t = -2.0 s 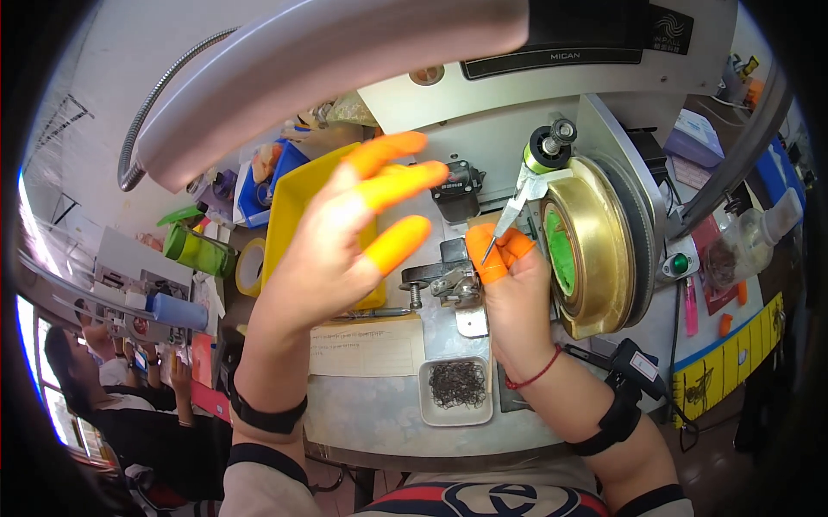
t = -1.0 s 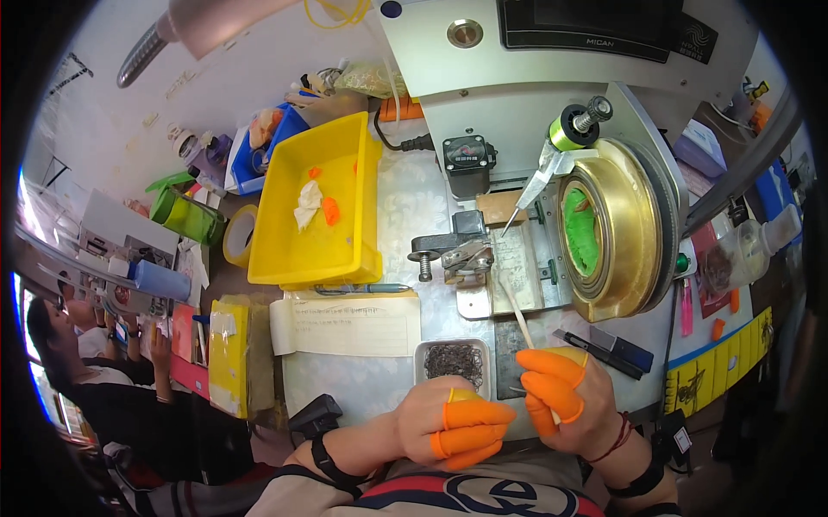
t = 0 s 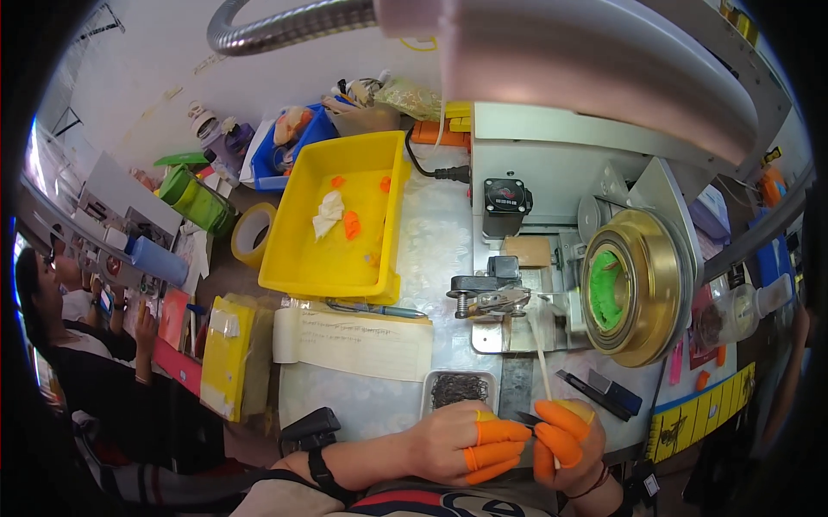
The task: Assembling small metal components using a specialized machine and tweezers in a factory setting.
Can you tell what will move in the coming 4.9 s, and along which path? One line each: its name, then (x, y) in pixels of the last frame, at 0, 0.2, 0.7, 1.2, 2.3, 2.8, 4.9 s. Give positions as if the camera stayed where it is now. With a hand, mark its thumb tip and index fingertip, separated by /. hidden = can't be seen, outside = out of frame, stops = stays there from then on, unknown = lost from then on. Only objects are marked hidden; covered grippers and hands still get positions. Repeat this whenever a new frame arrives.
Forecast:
left hand: (510, 454)/(517, 447) (510, 459)/(517, 452) (511, 464)/(519, 457) (345, 239)/(363, 232) (368, 292)/(368, 268) (384, 312)/(386, 287) unknown
right hand: (531, 450)/(543, 435) (513, 413)/(510, 386) (548, 436)/(560, 414) (532, 451)/(545, 432) (518, 433)/(516, 430) (524, 436)/(525, 432) (542, 443)/(551, 428)

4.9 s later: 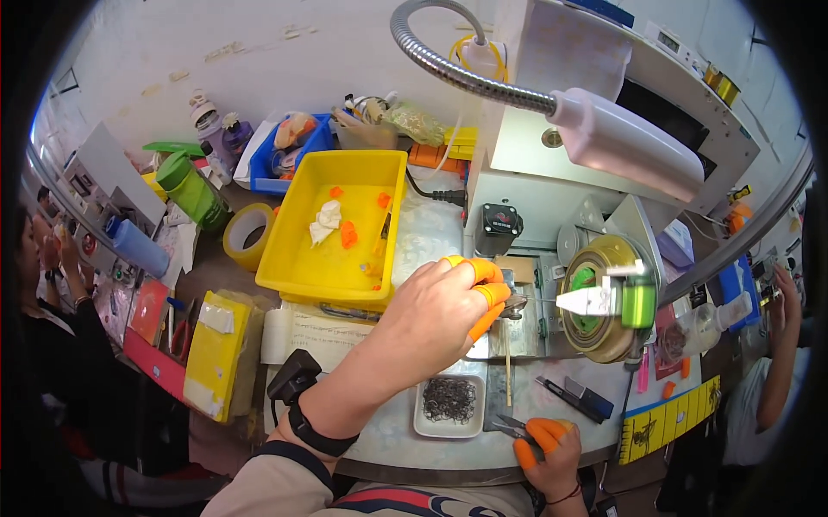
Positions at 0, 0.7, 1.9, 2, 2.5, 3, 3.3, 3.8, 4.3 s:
dark metal thread snips: (512, 429) hidden (543, 449) (551, 443) (521, 351) (522, 350) (523, 347) (544, 444) (558, 451)

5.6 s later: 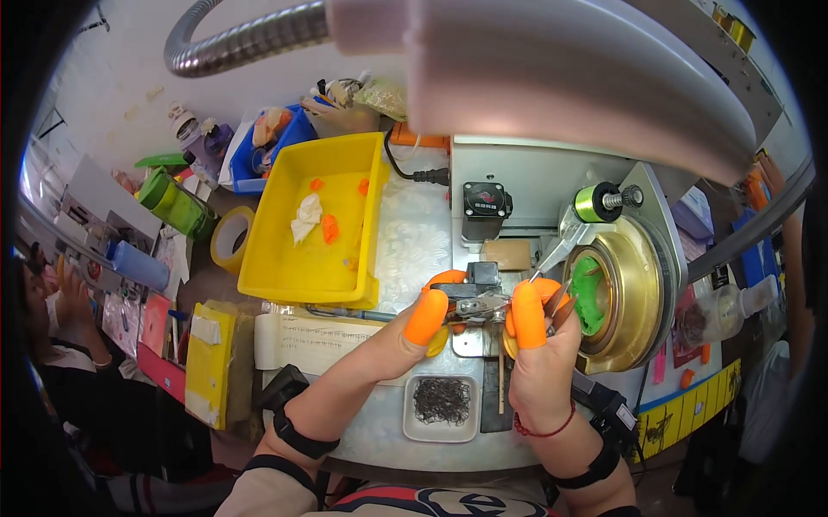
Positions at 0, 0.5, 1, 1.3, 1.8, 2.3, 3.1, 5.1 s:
dark metal thread snips: (558, 304) (560, 311) (567, 356) (583, 410) (585, 410) (585, 412) hidden (555, 406)
left hand: (443, 300)/(467, 281) (463, 306)/(464, 268) (499, 372)/(516, 356) (500, 433)/(534, 422) (505, 428)/(532, 408) (502, 418)/(523, 414) (523, 430)/(523, 410) (512, 414)/(525, 420)
right hand: (519, 295)/(517, 289) (522, 294)/(521, 290) (528, 353)/(523, 349) (540, 410)/(533, 404) (545, 407)/(529, 401) (542, 407)/(531, 390) (538, 401)/(517, 399) (665, 506)/(588, 462)

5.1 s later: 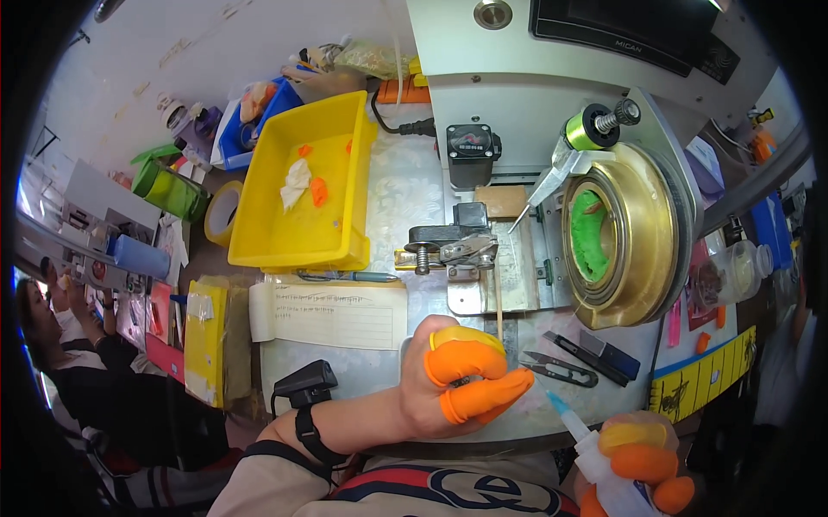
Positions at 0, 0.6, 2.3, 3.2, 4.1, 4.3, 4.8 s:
small glue bottle with blue tip: (603, 468) (598, 461) (715, 459) hidden hidden hidden hidden
black tweezers: (590, 359) (590, 359) (590, 359) (590, 359) (588, 366) (595, 360) (570, 388)
left hand: (513, 379)/(525, 385) (515, 380)/(531, 379) (503, 376)/(515, 383) (504, 375)/(513, 364) (522, 373)/(530, 373) (511, 357)/(517, 354) (511, 363)/(534, 372)
right hand: (682, 492)/(596, 435) (675, 471)/(592, 419) (695, 502)/(752, 449) unknown

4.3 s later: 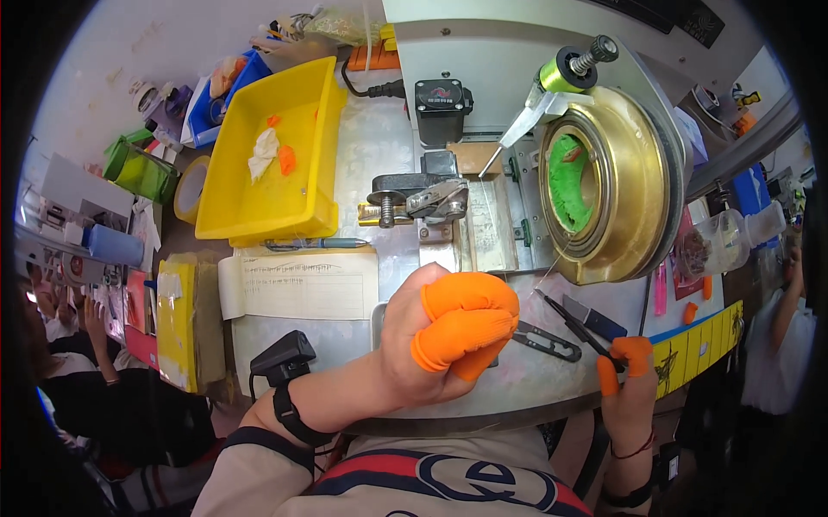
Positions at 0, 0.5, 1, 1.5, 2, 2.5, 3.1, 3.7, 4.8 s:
black tweezers: (580, 331) (555, 360) (678, 371) (665, 370) (661, 372) (658, 378) (575, 339) (575, 339) hidden
left hand: (491, 326)/(497, 321) (491, 332)/(516, 341) (501, 342)/(522, 335) (508, 346)/(522, 336) (505, 354)/(531, 328) (510, 371)/(529, 319) (525, 267)/(546, 248) (532, 212)/(561, 184) (551, 387)/(586, 366)
right hand: (605, 366)/(617, 349) (532, 362)/(554, 336) (653, 400)/(701, 304) (571, 418)/(652, 317) (585, 391)/(664, 312) (588, 401)/(673, 335) (640, 273)/(647, 247) (595, 210)/(582, 189) (587, 357)/(600, 344)

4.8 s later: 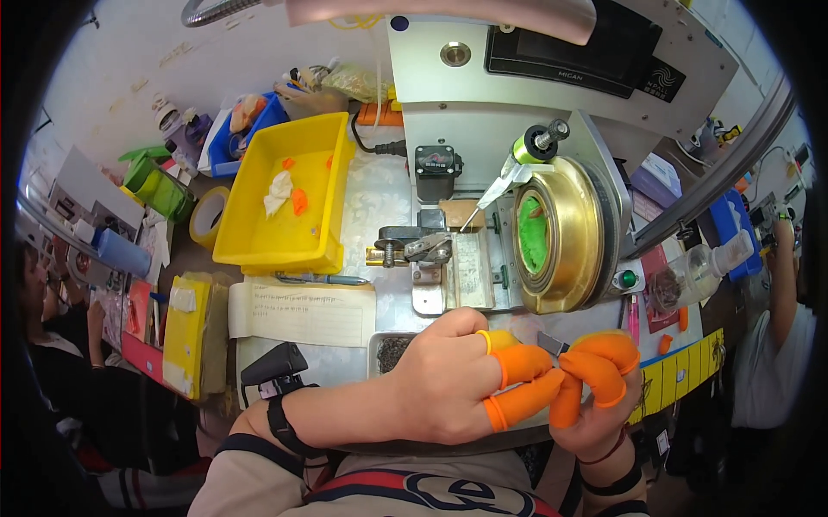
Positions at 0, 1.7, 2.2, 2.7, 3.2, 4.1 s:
left hand: (518, 395)/(546, 375) (510, 366)/(518, 364) (507, 315)/(517, 310) (479, 300)/(489, 296) (490, 336)/(502, 327) (528, 382)/(552, 362)
right hand: (552, 373)/(559, 359) (641, 297)/(657, 262) unknown

